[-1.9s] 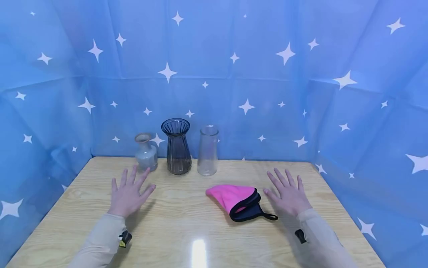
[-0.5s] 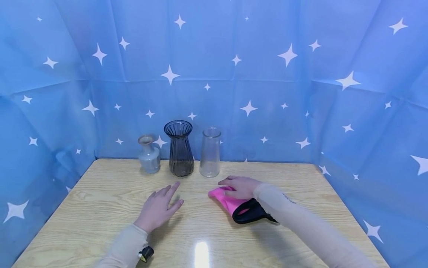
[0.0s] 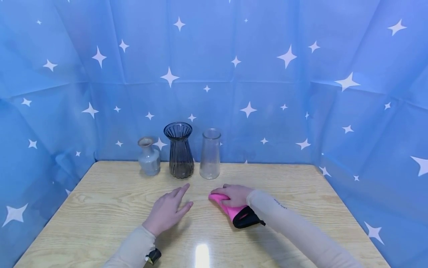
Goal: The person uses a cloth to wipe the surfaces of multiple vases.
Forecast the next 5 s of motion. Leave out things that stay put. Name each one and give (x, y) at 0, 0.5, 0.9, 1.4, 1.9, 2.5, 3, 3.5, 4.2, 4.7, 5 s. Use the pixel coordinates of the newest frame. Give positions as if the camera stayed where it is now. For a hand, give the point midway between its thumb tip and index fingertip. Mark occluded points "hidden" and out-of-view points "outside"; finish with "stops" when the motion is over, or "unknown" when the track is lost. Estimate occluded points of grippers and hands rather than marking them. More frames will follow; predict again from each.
pink cloth with black trim: (238, 208) (242, 215) (253, 212) (270, 208) (279, 210) (276, 216) (271, 215) (260, 203) (242, 195) (238, 204) (239, 216)
clear glass vase: (211, 154) (211, 154) (211, 154) (211, 154) (211, 154) (211, 155) (214, 164) (219, 178) (221, 189) stops
left hand: (195, 193) (199, 191) (200, 184) (206, 164) (209, 154) (215, 155) (218, 164) (225, 180) (228, 192) stops
right hand: (220, 198) (225, 206) (235, 202) (251, 194) (264, 194) (262, 200) (258, 198) (250, 183) (240, 169) (241, 176) (240, 185)

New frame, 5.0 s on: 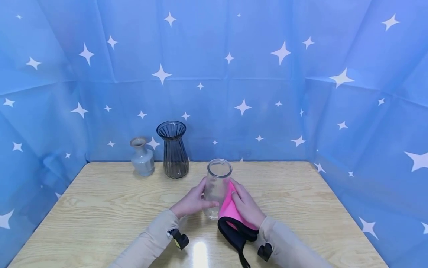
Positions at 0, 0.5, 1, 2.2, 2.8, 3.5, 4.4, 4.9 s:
pink cloth with black trim: (235, 215) (237, 225) (238, 211) (238, 199) (238, 220) (238, 222) (243, 192) (240, 201)
left hand: (223, 191) (223, 190) (224, 188) (223, 170) stops
right hand: (235, 184) (232, 195) (237, 181) (238, 169) (234, 191) (236, 194) (242, 161) (239, 172)

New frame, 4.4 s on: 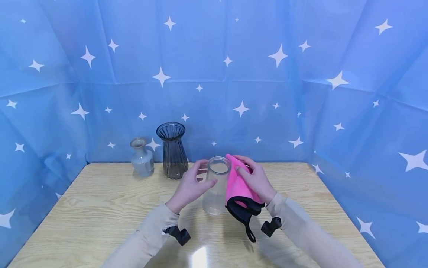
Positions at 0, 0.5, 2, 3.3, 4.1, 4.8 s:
pink cloth with black trim: (241, 191) (238, 200) (237, 211) (237, 208) (236, 225) (238, 216)
right hand: (240, 162) (238, 172) (235, 182) (236, 178) (231, 195) (233, 188)

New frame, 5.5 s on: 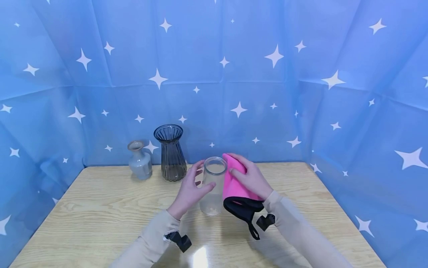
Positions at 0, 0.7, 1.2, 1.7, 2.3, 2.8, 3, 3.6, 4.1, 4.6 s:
pink cloth with black trim: (240, 191) (234, 207) (234, 224) (234, 225) (233, 212) (235, 196) (237, 190) (231, 193) (230, 210) (231, 221)
right hand: (233, 162) (234, 176) (230, 193) (228, 198) (231, 182) (233, 165) (235, 160) (232, 165) (228, 182) (226, 196)

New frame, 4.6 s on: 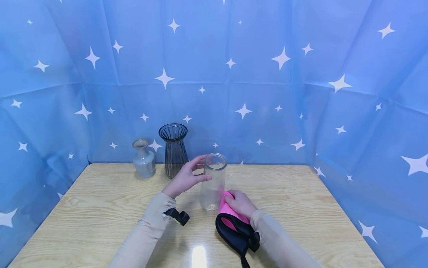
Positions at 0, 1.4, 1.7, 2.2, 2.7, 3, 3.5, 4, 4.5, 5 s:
pink cloth with black trim: (233, 221) (236, 188) (233, 192) (233, 208) (234, 217) (234, 219) (235, 207) (241, 197) (238, 195) (240, 217)
left hand: (216, 166) (219, 167) (219, 167) (218, 166) (218, 167) (218, 167) (218, 167) (222, 171) (224, 174) (224, 174)
right hand: (229, 196) (235, 158) (234, 164) (232, 179) (230, 192) (230, 196) (233, 179) (238, 168) (239, 166) (235, 187)

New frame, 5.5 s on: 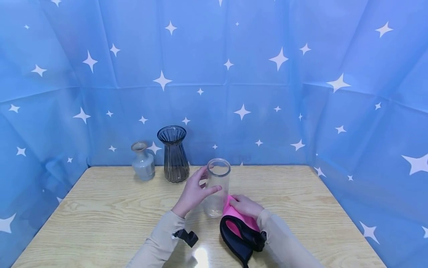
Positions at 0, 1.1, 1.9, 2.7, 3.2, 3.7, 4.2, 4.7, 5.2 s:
pink cloth with black trim: (239, 226) (243, 194) (238, 200) (238, 224) (238, 224) (244, 208) (245, 196) (239, 195) (240, 213)
right hand: (233, 200) (237, 166) (236, 170) (233, 195) (233, 197) (235, 180) (236, 166) (235, 166) (234, 184)

